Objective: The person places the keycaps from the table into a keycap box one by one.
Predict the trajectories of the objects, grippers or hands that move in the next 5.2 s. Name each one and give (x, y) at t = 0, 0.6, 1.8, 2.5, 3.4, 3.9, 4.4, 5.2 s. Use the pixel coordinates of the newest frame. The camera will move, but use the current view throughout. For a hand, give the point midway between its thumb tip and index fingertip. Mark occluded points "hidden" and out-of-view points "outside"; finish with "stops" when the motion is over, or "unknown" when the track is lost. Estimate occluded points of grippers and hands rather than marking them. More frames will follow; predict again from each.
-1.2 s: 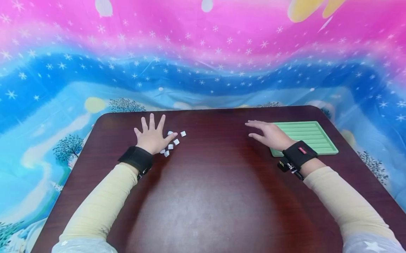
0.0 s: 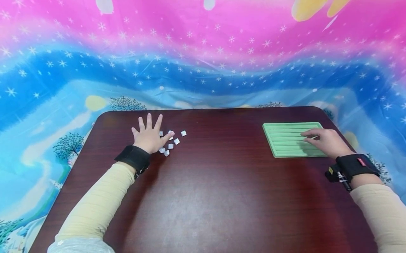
green ridged keycap tray: (298, 139) (298, 139) (296, 139) (290, 140) (279, 141) (273, 142) (268, 143) (260, 144)
right hand: (306, 138) (326, 136) (334, 141) (325, 141) (314, 142) (307, 144) (302, 145) (293, 147)

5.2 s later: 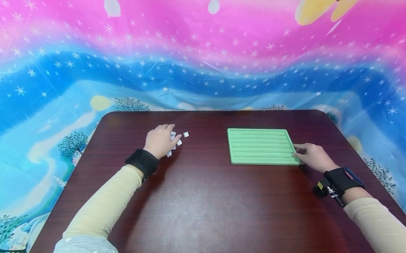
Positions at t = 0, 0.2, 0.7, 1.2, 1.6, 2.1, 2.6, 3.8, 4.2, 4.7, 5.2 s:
green ridged keycap tray: (263, 146) (261, 146) (258, 147) (255, 147) (248, 146) (243, 146) (236, 147) (225, 152) stops
left hand: (178, 131) (186, 133) (213, 140) (225, 142) (220, 143) (214, 146) (208, 148) (194, 151) (194, 151) (196, 151) (192, 142)
right hand: (296, 150) (295, 151) (292, 150) (288, 148) (281, 148) (274, 148) (268, 149) (258, 152) stops

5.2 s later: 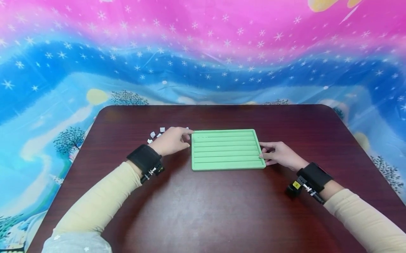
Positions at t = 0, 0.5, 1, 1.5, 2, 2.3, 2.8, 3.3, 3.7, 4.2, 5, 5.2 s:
small white keycap: (179, 138) (179, 138) (179, 138) (182, 137) (192, 133) (202, 136) (226, 142) (236, 141) (241, 142) (250, 143) hidden hidden
left hand: (192, 139) (182, 137) (182, 138) (185, 136) (194, 134) (205, 137) (228, 143) (238, 142) (244, 143) (249, 144) (255, 144) (256, 145)

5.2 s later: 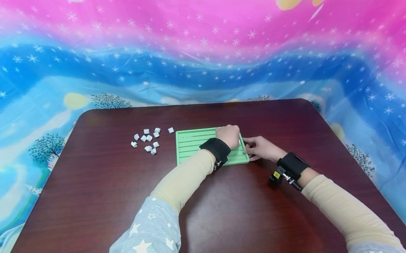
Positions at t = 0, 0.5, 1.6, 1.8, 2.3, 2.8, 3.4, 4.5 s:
left hand: (239, 141) (240, 141) (234, 131) (229, 133) (203, 134) (165, 140) (152, 148) (151, 146)

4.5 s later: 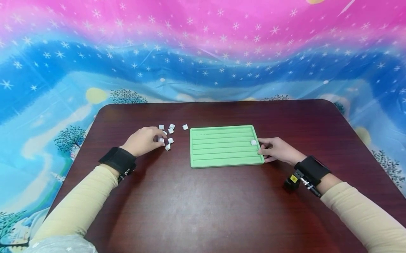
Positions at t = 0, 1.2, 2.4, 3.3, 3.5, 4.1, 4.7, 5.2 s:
small white keycap: (161, 141) (174, 137) (211, 135) (230, 137) (232, 136) (238, 136) (246, 139) (249, 142)
left hand: (166, 142) (178, 140) (216, 136) (234, 139) (236, 138) (242, 137) (247, 139) (249, 143)

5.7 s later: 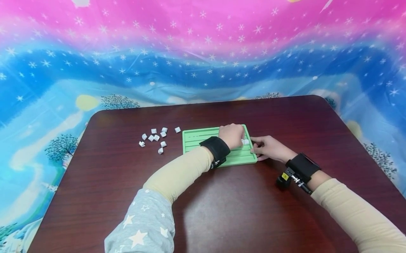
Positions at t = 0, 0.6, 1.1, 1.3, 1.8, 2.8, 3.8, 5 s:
left hand: (242, 143) (242, 142) (242, 141) (241, 141) (244, 138) (207, 139) (163, 151) (167, 148)

